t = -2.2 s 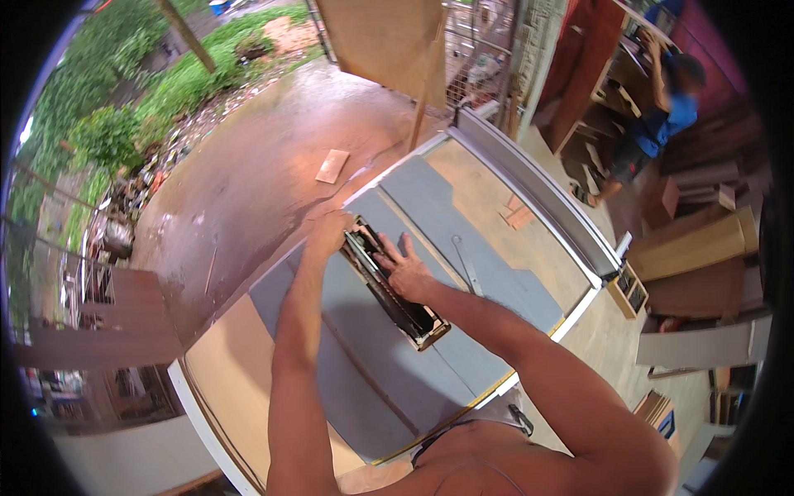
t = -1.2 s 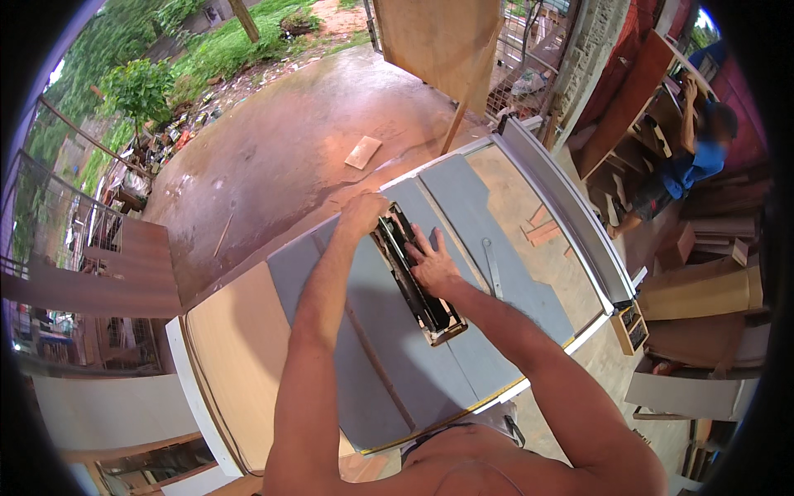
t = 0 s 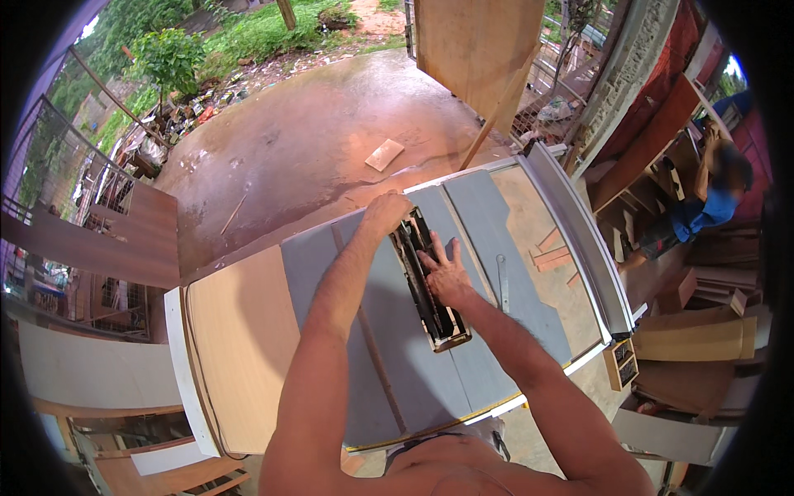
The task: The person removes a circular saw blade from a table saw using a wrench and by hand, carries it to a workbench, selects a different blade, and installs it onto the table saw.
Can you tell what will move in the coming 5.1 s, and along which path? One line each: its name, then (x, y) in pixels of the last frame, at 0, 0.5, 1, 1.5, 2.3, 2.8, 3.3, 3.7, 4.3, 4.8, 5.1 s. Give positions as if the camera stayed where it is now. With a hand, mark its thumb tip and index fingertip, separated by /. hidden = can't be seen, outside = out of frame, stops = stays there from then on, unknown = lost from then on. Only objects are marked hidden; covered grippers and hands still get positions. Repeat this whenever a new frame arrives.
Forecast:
flat metal wrench: (406, 242) (406, 241) (408, 241) (405, 241) hidden hidden (408, 238) (404, 230) (331, 274) (330, 390) (338, 392)
left hand: (397, 212)/(400, 214) (396, 213)/(399, 213) (396, 213)/(400, 212) (394, 213)/(398, 213) (423, 197)/(422, 196) (419, 205)/(418, 202) (404, 211)/(405, 211) (394, 213)/(399, 213) (277, 277)/(282, 272) (288, 392)/(284, 388) (313, 408)/(298, 405)
right hand: (432, 286)/(433, 280) (432, 285)/(433, 280) (429, 282)/(430, 278) (427, 284)/(428, 278) (444, 277)/(430, 250) (451, 265)/(451, 257) (480, 276)/(485, 269) (474, 277)/(471, 270) (486, 308)/(491, 294) (431, 289)/(425, 277) (428, 285)/(423, 268)

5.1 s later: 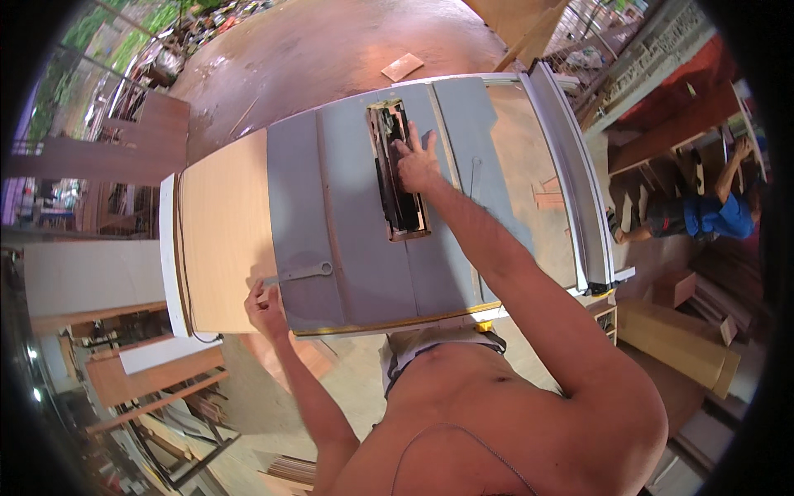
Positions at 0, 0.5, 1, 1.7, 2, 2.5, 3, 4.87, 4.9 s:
worn red saw blade with dark rim: (396, 180) (396, 180) (397, 170) (392, 159) (394, 176) (394, 162) (401, 155) (262, 469) (256, 465)
left hand: (273, 287)/(260, 282) (369, 283)/(355, 275) (403, 191)/(389, 184) (398, 180)/(392, 186) (387, 173)/(379, 181) (397, 174)/(393, 180) (406, 173)/(402, 178) (347, 482)/(356, 481) (348, 481)/(356, 480)
right hand: (405, 180)/(405, 164) (407, 178)/(406, 165) (409, 164)/(407, 155) (465, 183)/(467, 180) (466, 185)/(468, 182) (468, 184)/(471, 181) (464, 182)/(469, 169) (250, 464)/(249, 459) (246, 464)/(246, 460)

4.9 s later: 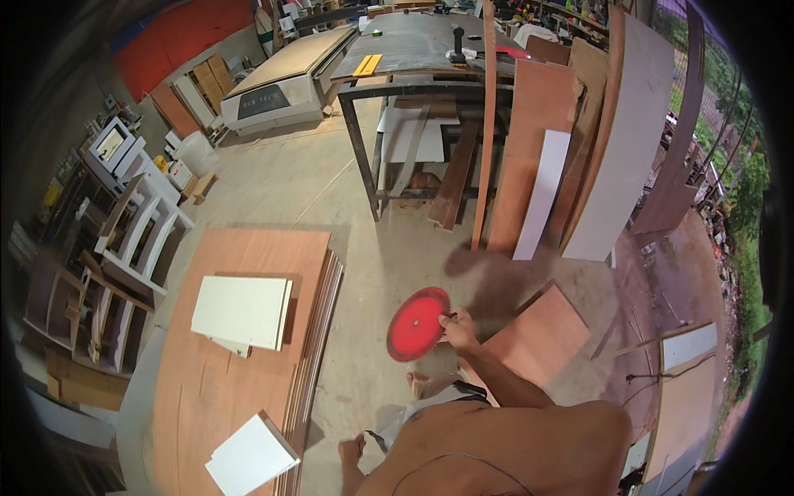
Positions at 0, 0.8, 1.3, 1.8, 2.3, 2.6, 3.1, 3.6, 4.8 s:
worn red saw blade with dark rim: (418, 324) (365, 118) (396, 46) (395, 60) stops
left hand: (355, 431)/(358, 442) (272, 233)/(275, 235) (302, 233)/(309, 244) (287, 160)/(290, 168) (332, 82)/(333, 84) (368, 81)/(367, 78) (363, 87)/(359, 89) (367, 82)/(363, 84) (365, 89)/(361, 89)
right hand: (431, 316)/(436, 315) (391, 109)/(391, 110) (409, 49)/(410, 49) (421, 67)/(422, 71) (484, 46)/(483, 48) (514, 54)/(515, 56) (523, 59)/(531, 64) (527, 64)/(537, 70) (517, 55)/(533, 59)

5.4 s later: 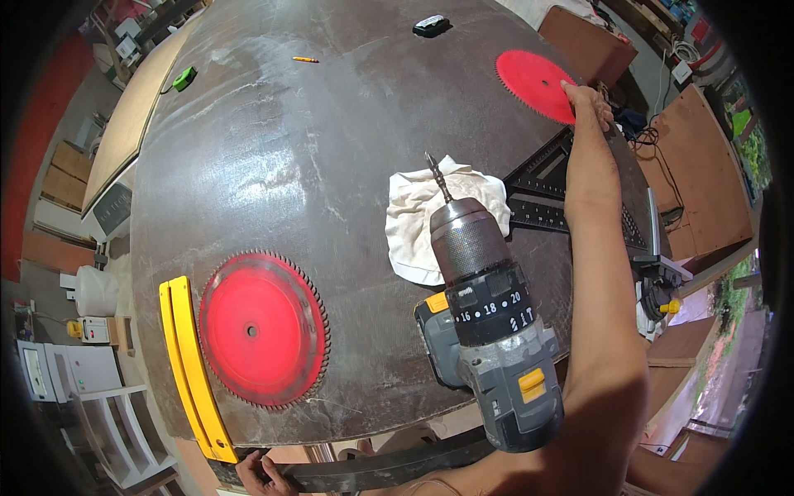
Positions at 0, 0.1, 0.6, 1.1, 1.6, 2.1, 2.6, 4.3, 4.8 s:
bright red saw blade with white print: (540, 84) (541, 86) (537, 85) (534, 83) (537, 86) (535, 88) (534, 89) hidden outside
left hand: (265, 457)/(256, 455) (264, 457)/(254, 454) (265, 454)/(256, 453) (263, 454)/(255, 452) (266, 453)/(259, 453) (265, 453)/(258, 454) (268, 459)/(261, 460) outside outside
right hand: (566, 81)/(599, 101) (565, 82)/(597, 101) (570, 83)/(594, 98) (541, 73)/(573, 80) (548, 77)/(570, 78) (548, 67)/(569, 68) (551, 65)/(568, 67) unknown

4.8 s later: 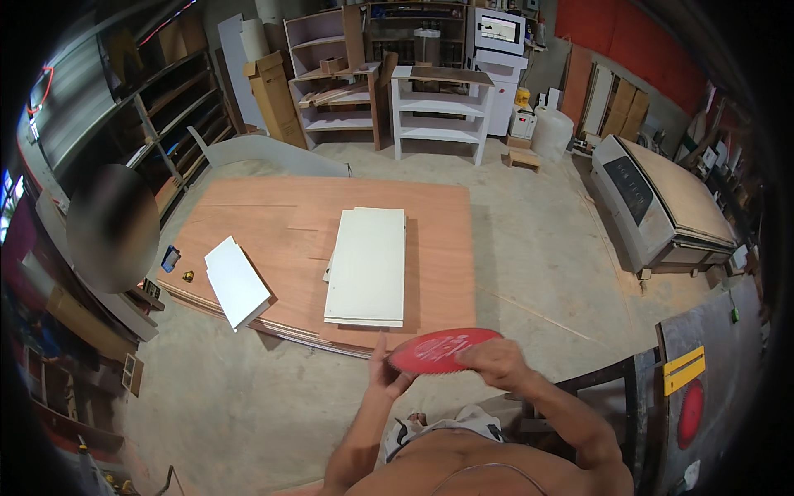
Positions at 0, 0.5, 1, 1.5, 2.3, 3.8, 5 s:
bright red saw blade with white print: (444, 350) (415, 319) (534, 231) (535, 188) (486, 130) (540, 241) (349, 492)
left hand: (381, 335)/(417, 339) (394, 343)/(392, 329) (526, 238)/(524, 231) (520, 180)/(527, 185) (478, 128)/(482, 132) (594, 252)/(556, 257) outside
right hand: (473, 363)/(462, 360) (461, 320)/(448, 309) (553, 226)/(548, 232) (554, 186)/(547, 190) (492, 126)/(488, 131) (493, 221)/(501, 230) (334, 474)/(328, 474)

